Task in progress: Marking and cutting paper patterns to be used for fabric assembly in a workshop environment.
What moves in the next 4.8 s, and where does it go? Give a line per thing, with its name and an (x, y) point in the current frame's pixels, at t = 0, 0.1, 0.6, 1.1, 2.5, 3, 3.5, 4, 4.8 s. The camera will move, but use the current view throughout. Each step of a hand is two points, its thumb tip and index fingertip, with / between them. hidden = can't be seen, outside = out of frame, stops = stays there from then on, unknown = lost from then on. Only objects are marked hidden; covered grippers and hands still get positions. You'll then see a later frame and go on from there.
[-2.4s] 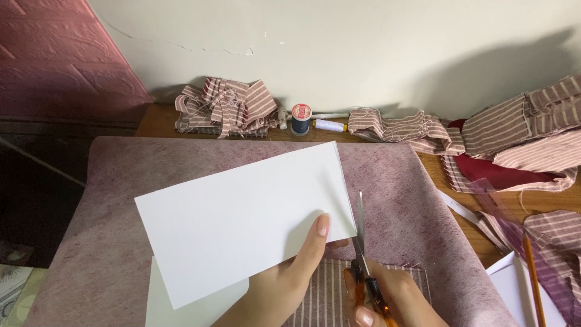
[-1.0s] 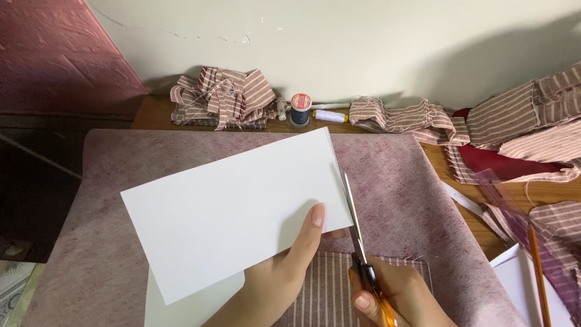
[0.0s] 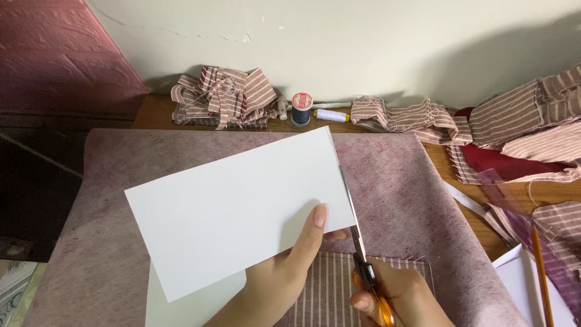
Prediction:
white rectangular paper pattern: (243, 210) (245, 210) (236, 213) (266, 220) (279, 226) (279, 227) (279, 227) (281, 226) (259, 186)
orange-handled scissors: (361, 255) (362, 255) (366, 255) (374, 252) (384, 253) (386, 252) (386, 252) (384, 251) (458, 188)
left hand: (327, 219)/(318, 201) (331, 221)/(328, 210) (321, 212)/(326, 218) (344, 231)/(319, 209) (358, 245)/(337, 230) (354, 257)/(353, 238) (339, 254)/(353, 239) (358, 252)/(344, 230) (329, 212)/(328, 212)
right hand: (358, 296)/(365, 301) (353, 288)/(366, 300) (363, 296)/(353, 289) (371, 287)/(352, 261) (374, 286)/(357, 250) (376, 289)/(367, 263) (379, 286)/(373, 298) (379, 287)/(368, 291) (410, 212)/(407, 216)

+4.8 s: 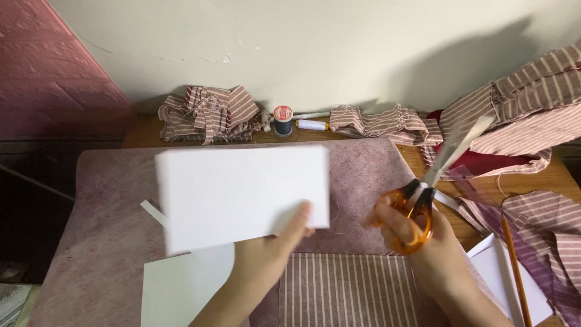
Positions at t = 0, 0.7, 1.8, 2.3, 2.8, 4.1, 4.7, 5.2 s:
white rectangular paper pattern: (243, 196) (383, 173) (353, 197) stops
orange-handled scissors: (424, 187) (490, 167) outside (540, 325) outside outside outside outside
left hand: (309, 217)/(310, 216) (331, 228)/(325, 224) outside unknown
right hand: (384, 212)/(382, 216) (428, 174)/(443, 185) (507, 309)/outside (535, 289)/(519, 304) outside outside outside outside

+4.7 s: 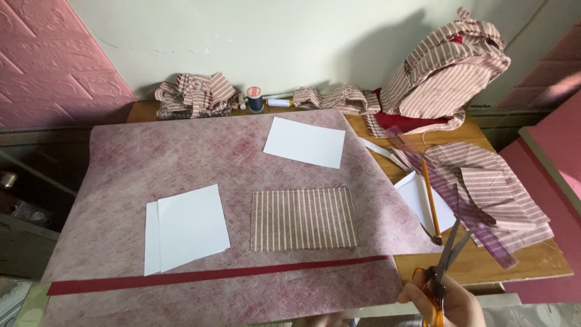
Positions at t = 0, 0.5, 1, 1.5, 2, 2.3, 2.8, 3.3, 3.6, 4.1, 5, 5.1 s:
white rectangular paper pattern: (305, 142) (305, 142) (308, 143) (268, 121) (284, 108) (315, 141) (343, 117) (337, 123) (345, 124) (318, 149) (296, 214) (296, 213)
orange-handled scissors: (438, 275) (422, 252) (399, 153) (344, 131) (330, 134) (325, 133) (316, 131) stops
right hand: (405, 289)/(405, 294) (406, 272)/(408, 271) (387, 171)/(388, 193) (344, 154)/(356, 148) (346, 148)/(351, 141) (362, 130)/(359, 128) (380, 121)/(383, 121) (377, 125)/(380, 126) (376, 126)/(381, 127) (361, 142)/(364, 136) (329, 200)/(343, 204) (328, 201)/(342, 204)

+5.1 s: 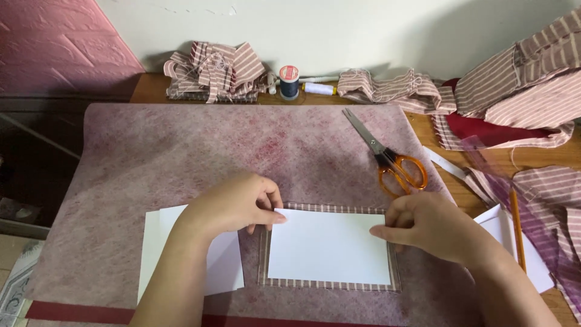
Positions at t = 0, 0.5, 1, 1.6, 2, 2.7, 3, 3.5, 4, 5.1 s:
left hand: (283, 223)/(275, 221) (283, 223)/(275, 217) (282, 226)/(266, 213) (312, 228)/(318, 198) (302, 212)/(305, 197) (297, 228)/(300, 201) (297, 229)/(302, 201) (298, 229)/(310, 205) (297, 227)/(315, 219) (313, 297)/(324, 251)
right hand: (373, 234)/(391, 240) (372, 234)/(393, 238) (372, 234)/(395, 236) (374, 234)/(369, 204) (371, 232)/(373, 205) (364, 238)/(369, 211) (364, 238)/(366, 205) (364, 237)/(363, 214) (363, 239)/(354, 219) (358, 253)/(357, 243)

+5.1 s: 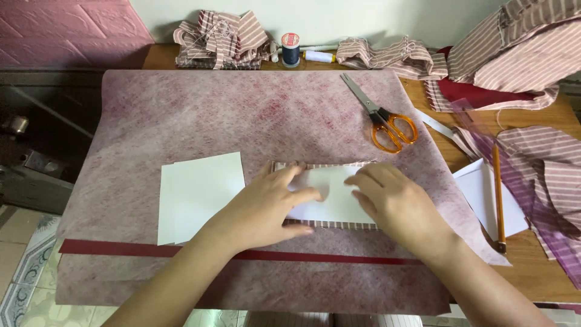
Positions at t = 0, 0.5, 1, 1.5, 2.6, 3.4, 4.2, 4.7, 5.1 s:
orange-handled scissors: (379, 115) (379, 115) (379, 115) (379, 115) (379, 115) (379, 115) (388, 123) (380, 161) (368, 178)
left hand: (311, 231)/(321, 194) (307, 221)/(316, 206) (307, 220)/(313, 202) (306, 218)/(313, 197) (306, 143)/(305, 149) (293, 158)/(293, 157) (295, 152)/(296, 155) (298, 151)/(298, 150) (297, 151)/(297, 150)
right hand: (352, 196)/(351, 186) (357, 231)/(357, 217) (357, 223)/(357, 212) (358, 219)/(357, 210) (355, 156)/(353, 152) (352, 162)/(348, 152) (391, 145)/(413, 136) (400, 179)/(399, 164) (386, 198)/(392, 192)

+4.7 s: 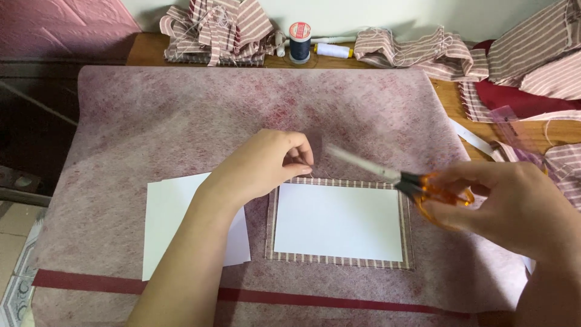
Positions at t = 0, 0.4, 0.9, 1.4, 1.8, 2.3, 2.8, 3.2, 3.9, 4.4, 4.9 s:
orange-handled scissors: (405, 183) (390, 203) (386, 201) (386, 201) (404, 190) (422, 194) (420, 196) (419, 199) (415, 205) stops
left hand: (308, 171)/(308, 170) (307, 170)/(306, 169) (306, 170)/(306, 171) (305, 170)/(305, 171) (311, 158)/(316, 157) (322, 174)/(325, 176) (321, 174)/(326, 177) (323, 168)/(317, 174) stops
right hand: (430, 208)/(429, 188) (412, 231)/(420, 223) (407, 227)/(422, 228) (407, 225)/(414, 227) (423, 215)/(433, 213) (448, 217)/(454, 215) (445, 221)/(448, 220) (445, 225)/(450, 223) (440, 231)/(443, 228) (443, 230)/(443, 226) (441, 226)/(446, 225)

